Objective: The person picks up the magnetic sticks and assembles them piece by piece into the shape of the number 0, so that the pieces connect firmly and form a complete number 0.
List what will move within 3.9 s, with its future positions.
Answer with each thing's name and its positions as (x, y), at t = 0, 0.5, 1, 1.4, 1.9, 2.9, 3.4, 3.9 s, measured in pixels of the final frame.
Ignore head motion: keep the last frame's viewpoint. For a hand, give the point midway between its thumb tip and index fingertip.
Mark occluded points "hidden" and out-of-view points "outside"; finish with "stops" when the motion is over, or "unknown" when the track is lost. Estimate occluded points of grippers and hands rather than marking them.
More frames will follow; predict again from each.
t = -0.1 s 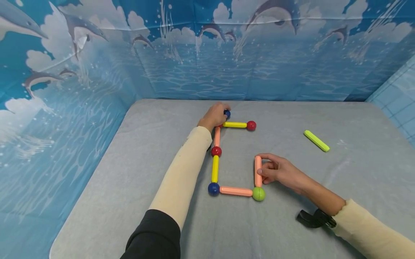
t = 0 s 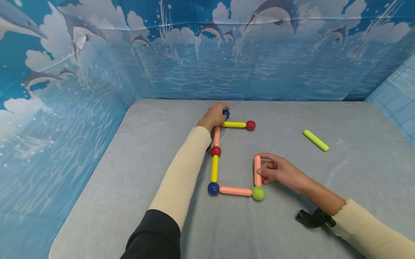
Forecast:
blue magnetic ball: (226, 114) (232, 111) (251, 140) (250, 142) (250, 145) (254, 151) stops
left hand: (235, 113) (242, 114) (259, 142) (258, 144) (258, 147) (261, 151) (233, 140) (225, 150)

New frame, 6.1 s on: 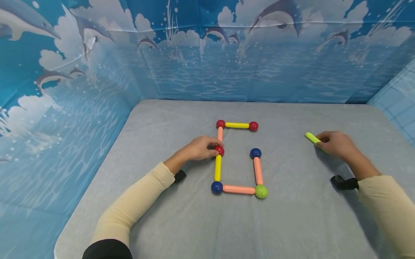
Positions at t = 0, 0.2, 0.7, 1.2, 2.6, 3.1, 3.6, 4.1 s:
lime green magnetic stick: (317, 142) (316, 142) (308, 139) (290, 138) (257, 135) stops
right hand: (325, 142) (325, 142) (310, 132) (293, 129) (263, 128) (262, 129) stops

